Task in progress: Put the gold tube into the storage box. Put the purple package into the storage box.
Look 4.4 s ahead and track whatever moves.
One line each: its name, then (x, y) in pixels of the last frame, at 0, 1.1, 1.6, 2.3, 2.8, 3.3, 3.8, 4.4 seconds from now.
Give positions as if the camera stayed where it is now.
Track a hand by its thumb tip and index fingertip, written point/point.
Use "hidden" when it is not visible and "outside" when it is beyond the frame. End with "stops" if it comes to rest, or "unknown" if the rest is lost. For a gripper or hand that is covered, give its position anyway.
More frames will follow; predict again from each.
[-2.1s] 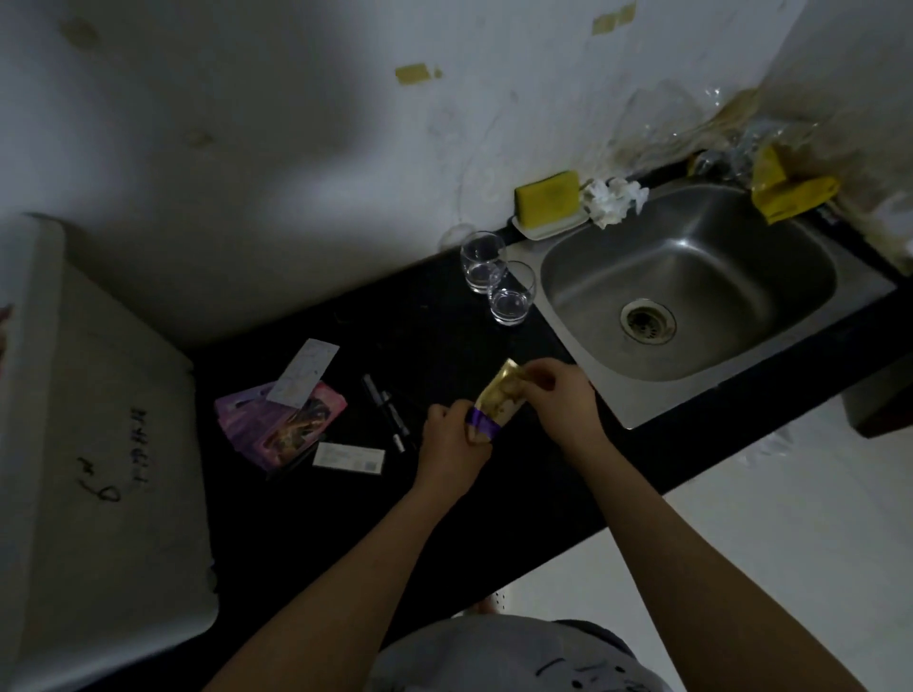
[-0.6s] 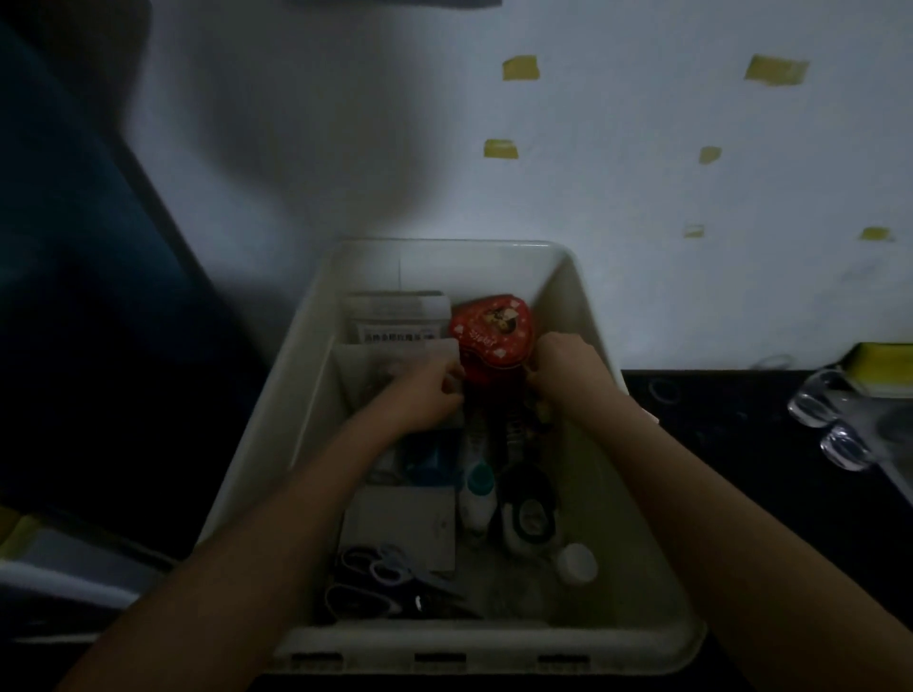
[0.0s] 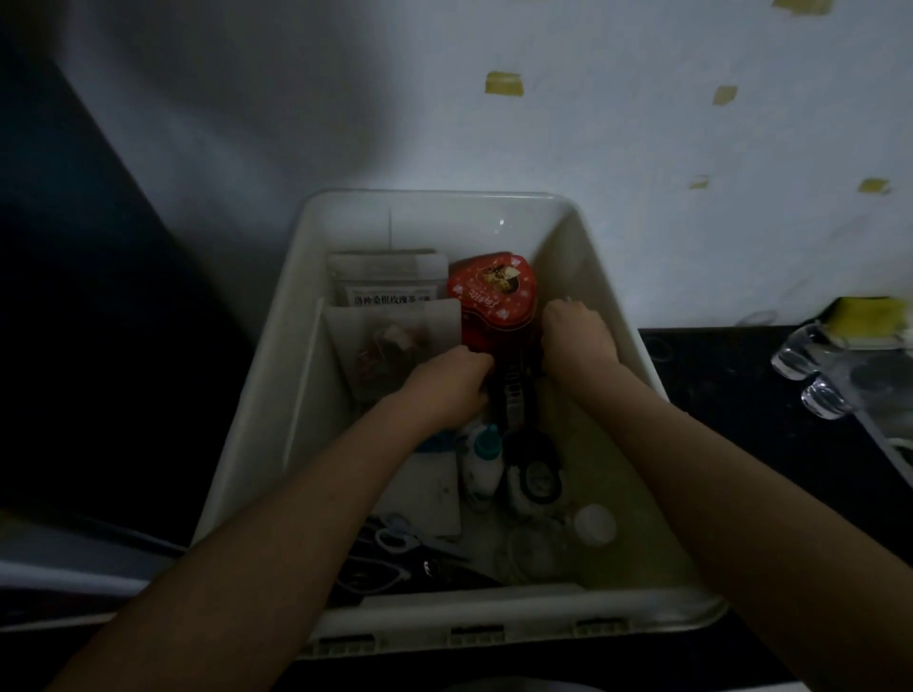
stack of purple and pink packages: (638, 428) (638, 428) (638, 428) (638, 428) (638, 428) (615, 429) (644, 417) (674, 392)
left hand: (484, 388)/(483, 373) (469, 379)/(469, 374) (503, 351)/(506, 329) (763, 343)/(750, 320) (666, 405)/(645, 388) (615, 424)/(584, 385) (619, 414)/(613, 411) (650, 397)/(641, 386)
right hand: (560, 333)/(555, 329) (547, 309)/(544, 296) (562, 295)/(556, 287) (759, 338)/(751, 336) (712, 402)/(696, 395) (632, 423)/(611, 376) (678, 391)/(656, 378) (725, 373)/(722, 359)

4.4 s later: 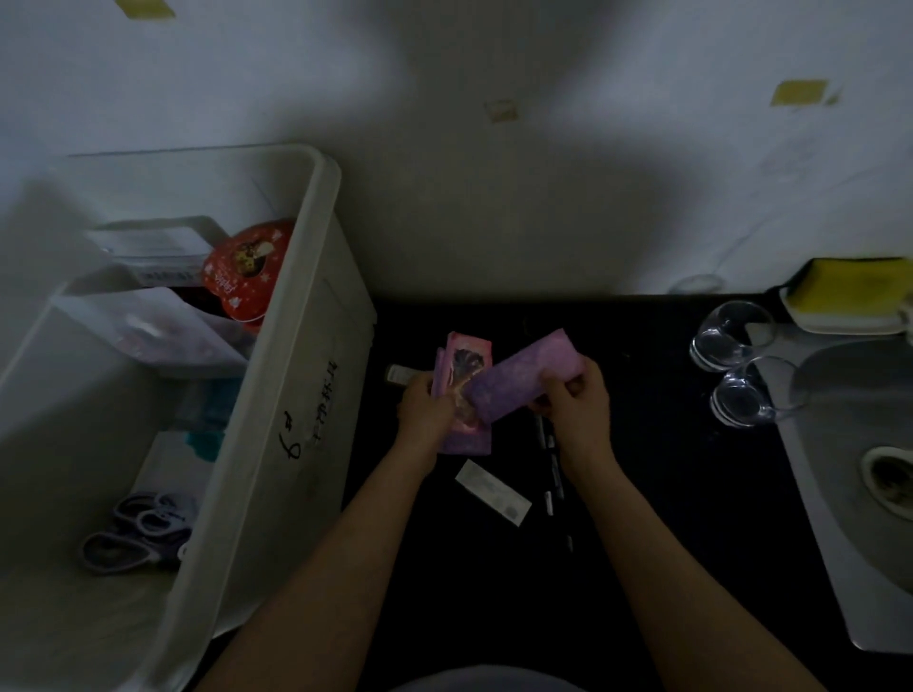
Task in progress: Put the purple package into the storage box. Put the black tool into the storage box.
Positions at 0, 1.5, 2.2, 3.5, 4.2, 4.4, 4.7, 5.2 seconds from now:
stack of purple and pink packages: (488, 388) (668, 475) (661, 453) outside (184, 392) (198, 392) stops
left hand: (458, 392)/(456, 378) (650, 482)/(652, 442) (622, 449)/(621, 438) outside (160, 372)/(168, 367) (175, 386)/(182, 379) (176, 396)/(189, 385) (174, 381)/(192, 370)
right hand: (549, 371)/(557, 351) (731, 477)/(716, 472) (729, 460)/(711, 454) (87, 309)/(95, 282) (195, 382)/(234, 363) (215, 387)/(242, 382) (207, 397)/(236, 385) (203, 399)/(229, 396)

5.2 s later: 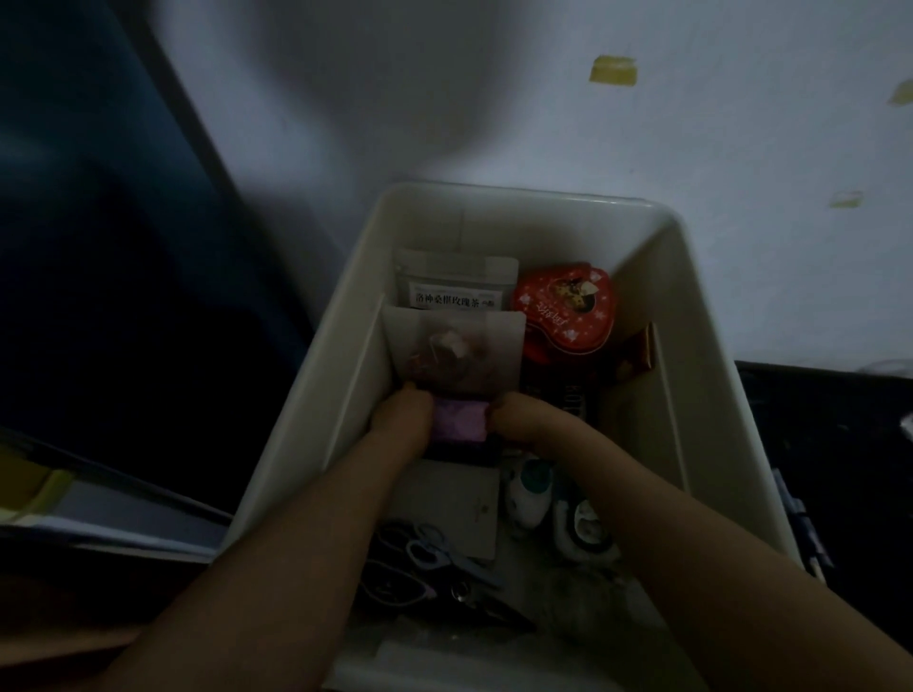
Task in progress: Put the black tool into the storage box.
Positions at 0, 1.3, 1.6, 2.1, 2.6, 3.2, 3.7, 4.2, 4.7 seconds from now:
bunch of black pen-like tools: (805, 531) (805, 531) (798, 509) (785, 500) (829, 491) (810, 501) (830, 494) (845, 509) (833, 531)
long white box: (760, 555) (760, 555) (780, 564) (766, 575) (761, 555) stops
left hand: (428, 405)/(427, 395) (827, 501)/(822, 468) (765, 559)/(755, 533) (747, 518)/(750, 518) (797, 493)/(794, 504) (791, 496)/(805, 504) (797, 471)/(803, 469) (825, 505)/(819, 506) (846, 541)/(849, 542)
right hand: (485, 427)/(487, 426) (872, 507)/(841, 494) (808, 536)/(809, 518) (810, 528)/(801, 511) (850, 515)/(837, 501) (825, 521)/(819, 514) (824, 509)/(828, 505) (842, 478)/(838, 499) (858, 486)/(819, 522)

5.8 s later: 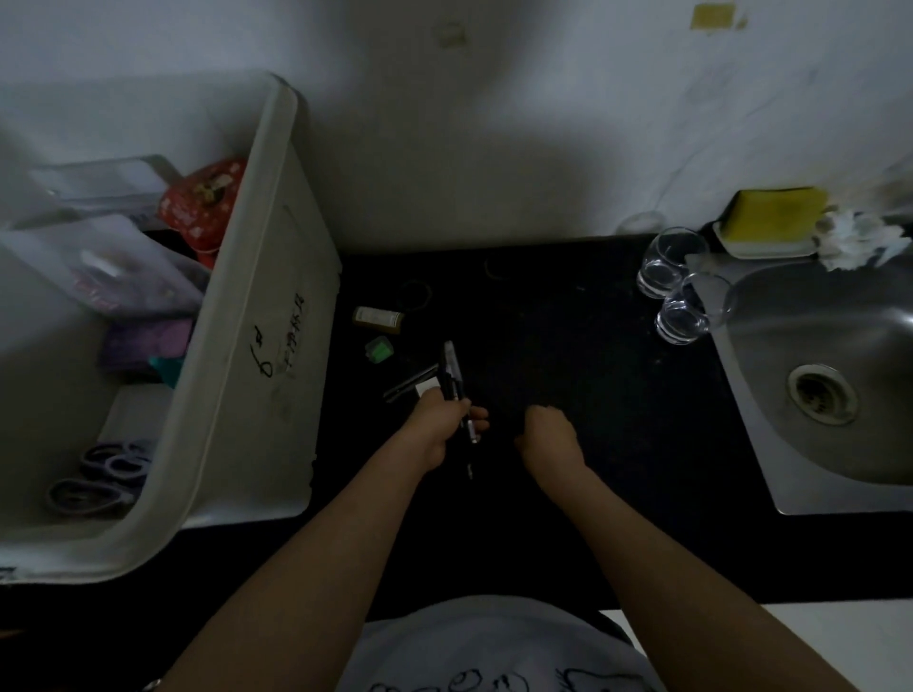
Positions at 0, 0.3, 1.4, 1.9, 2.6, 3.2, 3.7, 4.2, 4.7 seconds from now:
bunch of black pen-like tools: (459, 404) (461, 367) (462, 331) (242, 192) outside (82, 429) (127, 465) (166, 498) (166, 490)
left hand: (466, 401)/(468, 396) (468, 366)/(472, 363) (478, 330)/(490, 313) (291, 218)/(318, 223) (6, 357)/(54, 338) (98, 443)/(134, 422) unknown
right hand: (528, 431)/(529, 438) (500, 379)/(508, 388) (480, 287)/(490, 298) (300, 139)/(338, 126) outside/(27, 309) (72, 366)/(119, 371) (105, 336)/(134, 331) (108, 326)/(136, 323) (118, 313)/(145, 314)

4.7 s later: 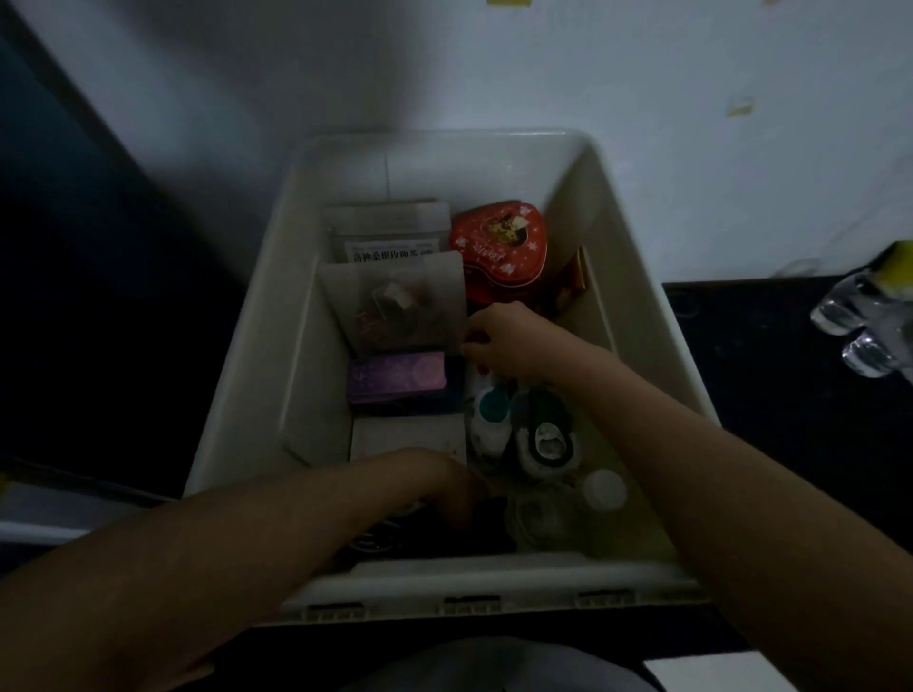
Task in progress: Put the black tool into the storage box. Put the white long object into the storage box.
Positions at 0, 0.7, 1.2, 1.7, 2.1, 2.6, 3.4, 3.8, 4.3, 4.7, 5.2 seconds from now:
long white box: (681, 445) (681, 445) (681, 445) (681, 445) (674, 422) (708, 375) (876, 147) (490, 198) (432, 295) (444, 346) (503, 352)
black scissors: (631, 416) (631, 416) (631, 416) (631, 416) (629, 416) (637, 404) (763, 189) (434, 303) (398, 452) (417, 451) (438, 450)
left hand: (467, 533)/(471, 512) (441, 343)/(443, 343) (672, 259)/(682, 230) (682, 426)/(665, 412) (635, 431)/(623, 416) (651, 418)/(644, 413) (810, 177)/(829, 158) (451, 310)/(452, 284) (409, 463)/(414, 449) (425, 502)/(436, 486) (420, 492)/(435, 457)
right hand: (459, 345)/(462, 346) (487, 281)/(483, 291) (703, 242)/(679, 243) (695, 414)/(700, 414) (680, 443)/(675, 414) (707, 395)/(714, 385) (843, 176)/(855, 158) (496, 216)/(495, 206) (444, 310)/(448, 294) (455, 357)/(456, 335) (514, 351)/(523, 355)

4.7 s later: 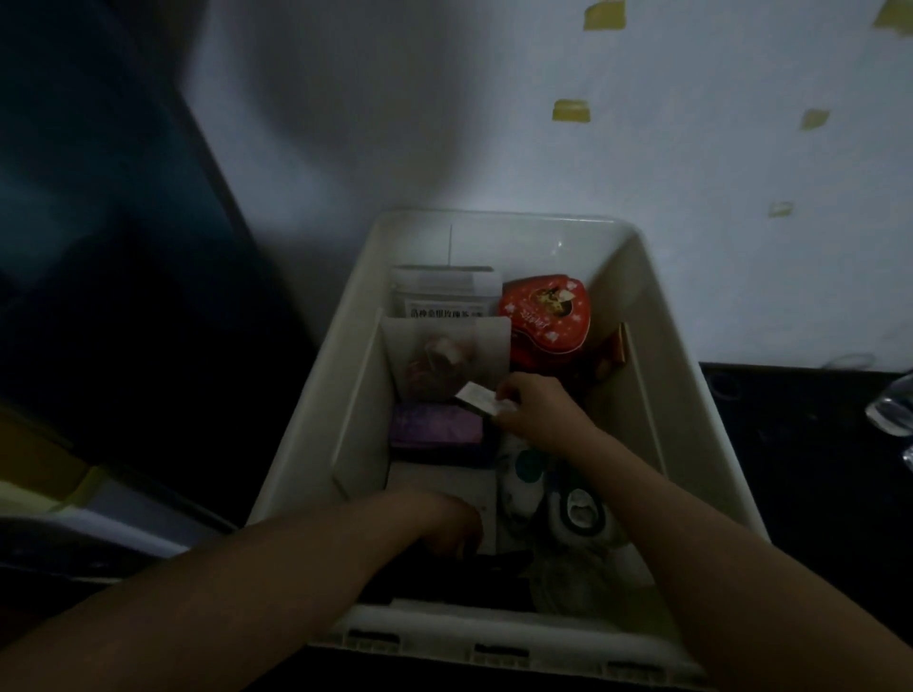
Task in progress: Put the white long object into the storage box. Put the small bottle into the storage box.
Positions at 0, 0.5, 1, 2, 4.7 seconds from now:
long white box: (486, 402) (542, 414) (536, 409) (533, 407) (553, 432)
black scissors: (449, 502) (469, 504) (474, 515) hidden hidden
left hand: (453, 555)/(463, 540) (448, 544)/(465, 510) (445, 500)/(459, 479) unknown
right hand: (496, 414)/(498, 393) (551, 414)/(560, 419) (550, 414)/(552, 411) (544, 417)/(547, 409) (474, 545)/(475, 532)

